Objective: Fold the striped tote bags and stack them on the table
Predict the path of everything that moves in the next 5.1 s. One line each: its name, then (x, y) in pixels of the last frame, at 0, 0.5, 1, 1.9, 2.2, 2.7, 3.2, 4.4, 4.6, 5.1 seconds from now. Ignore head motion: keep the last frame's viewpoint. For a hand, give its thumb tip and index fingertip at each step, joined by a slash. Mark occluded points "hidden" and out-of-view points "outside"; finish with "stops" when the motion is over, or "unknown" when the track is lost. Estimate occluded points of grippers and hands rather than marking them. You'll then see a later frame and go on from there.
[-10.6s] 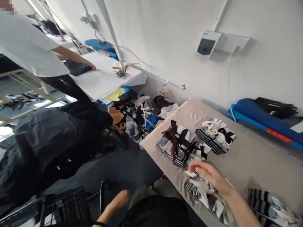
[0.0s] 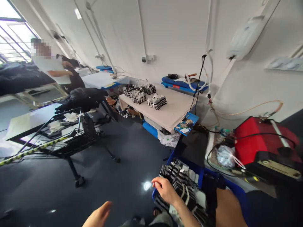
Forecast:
cream fabric tie strip: hidden (159, 97) (159, 97) (160, 97) (159, 86) (160, 94) (159, 95) (159, 94) (159, 91) (158, 95)
left hand: (111, 214)/(115, 208) (116, 138)/(119, 139) (148, 103)/(150, 105) (159, 96)/(159, 97) (161, 84)/(161, 86) (159, 95)/(159, 96) (159, 97)/(159, 98) (157, 95)/(157, 95) (157, 89)/(158, 89) (156, 95)/(156, 96)
right hand: (155, 182)/(150, 185) (143, 120)/(141, 122) (159, 100)/(158, 103) (161, 99)/(163, 98) (162, 100)/(164, 99) (161, 99)/(164, 99) (161, 100)/(164, 99) (161, 98)/(163, 96) (160, 96)/(161, 94) (158, 96)/(159, 95)

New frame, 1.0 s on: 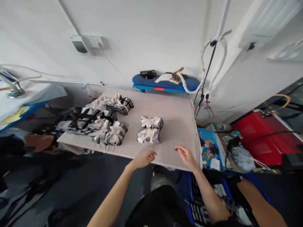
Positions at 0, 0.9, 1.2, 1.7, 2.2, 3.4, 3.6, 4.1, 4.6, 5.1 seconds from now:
cream fabric tie strip: (151, 121) (153, 120) (151, 108) (152, 118) (152, 118) (151, 118) (149, 113) (149, 118) (145, 108) (148, 112)
left hand: (153, 156)/(156, 155) (151, 119)/(151, 120) (151, 102)/(151, 104) (152, 119)/(152, 120) (154, 123)/(154, 123) (149, 119)/(149, 121) (143, 108)/(144, 108) (145, 120)/(146, 120) (140, 101)/(139, 103) (145, 115)/(147, 115)
right hand: (178, 148)/(174, 148) (157, 123)/(157, 118) (157, 123)/(158, 119) (156, 122)/(158, 119) (156, 122)/(158, 119) (156, 122)/(157, 116) (156, 120)/(155, 116) (151, 121)/(150, 118) (152, 124)/(151, 118) (152, 125)/(152, 118)

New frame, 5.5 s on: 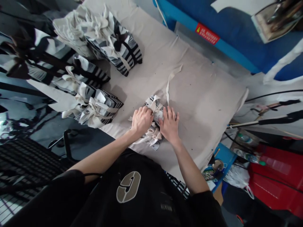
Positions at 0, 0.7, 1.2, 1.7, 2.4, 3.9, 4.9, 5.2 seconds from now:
cream fabric tie strip: (156, 105) (155, 103) (155, 106) (157, 104) (139, 109) (156, 105) (156, 103) (141, 98)
left hand: (152, 115)/(151, 115) (148, 114)/(149, 108) (157, 104)/(152, 107) (152, 104)/(153, 102) (133, 97)/(127, 104) (158, 108)/(153, 111) (151, 103)/(149, 104) (128, 92)/(125, 91)
right hand: (160, 118)/(164, 108) (161, 115)/(162, 107) (156, 114)/(160, 104) stops

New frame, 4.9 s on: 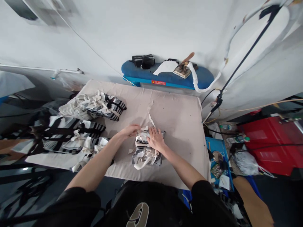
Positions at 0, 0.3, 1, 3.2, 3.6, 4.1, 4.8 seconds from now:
stack of striped fabric with white paper label: (150, 136) (150, 136) (147, 139) (151, 137) (151, 138) (150, 137) (156, 133)
cream fabric tie strip: (145, 129) (134, 130) (150, 117) stops
left hand: (142, 128)/(140, 130) (124, 129)/(121, 129) (144, 132)/(147, 130) (143, 130)/(139, 126) (142, 130)/(139, 127) (141, 131)/(138, 126) (158, 132)/(159, 130)
right hand: (147, 137)/(149, 128) (147, 137)/(149, 128) (150, 138)/(149, 132) (157, 134)/(163, 128) (159, 133)/(163, 130) (161, 134)/(165, 130) (164, 134)/(165, 131)

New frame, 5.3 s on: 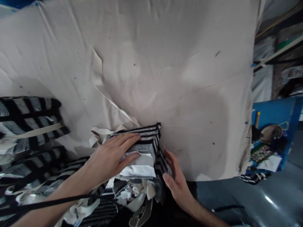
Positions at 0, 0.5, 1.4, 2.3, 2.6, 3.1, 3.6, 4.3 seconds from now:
stack of striped fabric with white paper label: (134, 154) (134, 155) (133, 152) (134, 144) (135, 143) (135, 144) (134, 145) (135, 147)
left hand: (138, 154)/(141, 137) (139, 153)/(139, 134) (139, 153)/(140, 137) (140, 152)/(147, 137) (139, 152)/(148, 138) (137, 153)/(148, 141) (137, 154)/(148, 143) (137, 154)/(149, 140)
right hand: (164, 171)/(166, 150) (157, 186)/(159, 165) (146, 157)/(156, 130) (147, 160)/(155, 127) (148, 159)/(156, 126) (148, 161)/(157, 128) (150, 162)/(152, 136) (150, 165)/(152, 142)

